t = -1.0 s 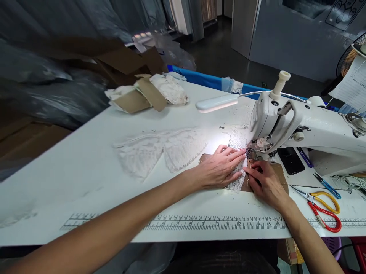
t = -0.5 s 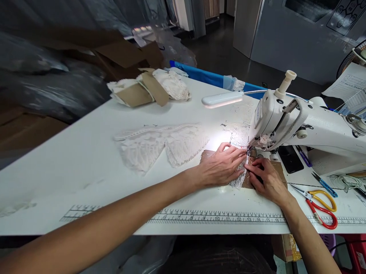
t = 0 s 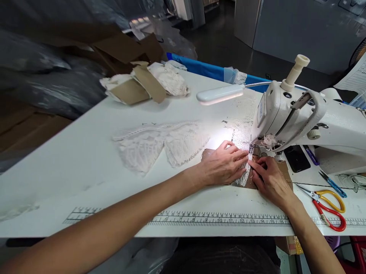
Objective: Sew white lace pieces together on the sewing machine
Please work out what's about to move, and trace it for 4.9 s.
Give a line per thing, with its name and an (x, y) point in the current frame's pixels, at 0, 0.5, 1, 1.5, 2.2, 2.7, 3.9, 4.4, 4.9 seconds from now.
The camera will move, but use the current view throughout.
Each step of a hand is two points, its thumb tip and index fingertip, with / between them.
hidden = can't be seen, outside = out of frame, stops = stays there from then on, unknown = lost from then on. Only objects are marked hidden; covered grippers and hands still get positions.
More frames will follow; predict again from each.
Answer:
white lace piece: (241, 158) (241, 154) (239, 156) (244, 155) (244, 154) (245, 154) (241, 148) (240, 144) (239, 140)
left hand: (246, 167)/(247, 161) (247, 161)/(247, 153) (242, 136)/(239, 138) (245, 167)/(240, 168) (246, 163)/(244, 167) (246, 170)/(246, 173) (240, 175)/(246, 167) (241, 172)/(246, 161) (244, 172)/(246, 157)
right hand: (254, 171)/(248, 162) (255, 168)/(247, 158) (262, 175)/(252, 165) (262, 175)/(253, 169) (254, 176)/(246, 165) (259, 168)/(252, 167) (256, 167)/(246, 158) (255, 169)/(247, 159) (266, 160)/(259, 156)

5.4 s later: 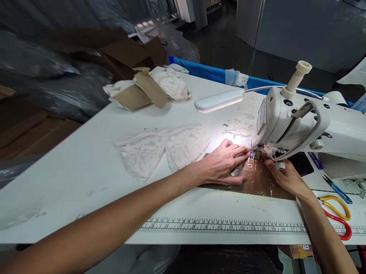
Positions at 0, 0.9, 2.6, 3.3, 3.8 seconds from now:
white lace piece: (164, 146) (164, 146) (243, 218) (249, 176) (249, 178)
right hand: (265, 161)/(261, 161) (262, 171)/(259, 160) (243, 222)/(250, 220) (262, 163)/(266, 166) (263, 170)/(263, 165)

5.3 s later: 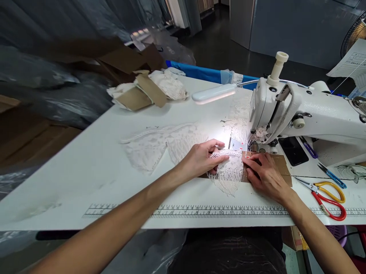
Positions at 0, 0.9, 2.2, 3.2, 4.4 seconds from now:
white lace piece: (229, 167) (228, 168) (232, 170) (238, 162) (239, 157)
left hand: (229, 157)/(225, 149) (226, 156)/(225, 150) (239, 164)/(240, 161) (241, 159)/(246, 153) (243, 159)/(245, 156)
right hand: (249, 169)/(240, 160) (250, 175)/(239, 169) (248, 175)/(239, 168) (251, 167)/(243, 161) (252, 166)/(244, 159)

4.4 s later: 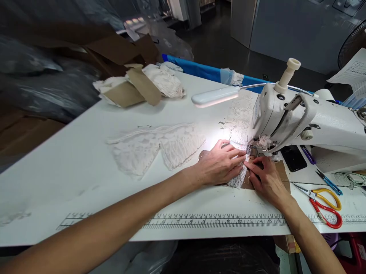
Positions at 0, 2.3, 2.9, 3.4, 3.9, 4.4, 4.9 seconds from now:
white lace piece: (238, 162) (240, 159) (240, 158) (238, 149) (238, 148) (238, 146) (237, 143)
left hand: (242, 164)/(245, 161) (244, 172)/(241, 175) (241, 173)/(240, 175) (239, 177)/(237, 176) (239, 176)/(239, 169) (239, 176)/(241, 163) (242, 173)/(241, 157)
right hand: (251, 171)/(243, 164) (290, 187)/(277, 181) (254, 169)/(244, 164) (252, 169)/(242, 161) (252, 167)/(242, 158) (252, 168)/(244, 159) (257, 165)/(250, 158)

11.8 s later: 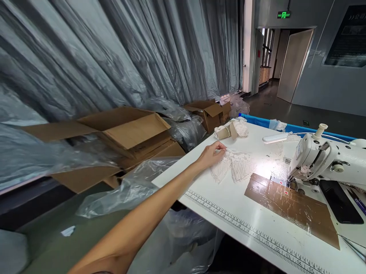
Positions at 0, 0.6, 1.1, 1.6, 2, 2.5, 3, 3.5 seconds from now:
white lace piece: (231, 163) (241, 166) (272, 237) (282, 200) (281, 202) (281, 204) (277, 198) (269, 200)
left hand: (225, 150)/(225, 151) (249, 160)/(251, 160) (282, 213)/(292, 211) (272, 179)/(272, 180) (279, 188)/(277, 185) (281, 174)/(282, 175) (275, 184)/(274, 187) (266, 188)/(270, 181)

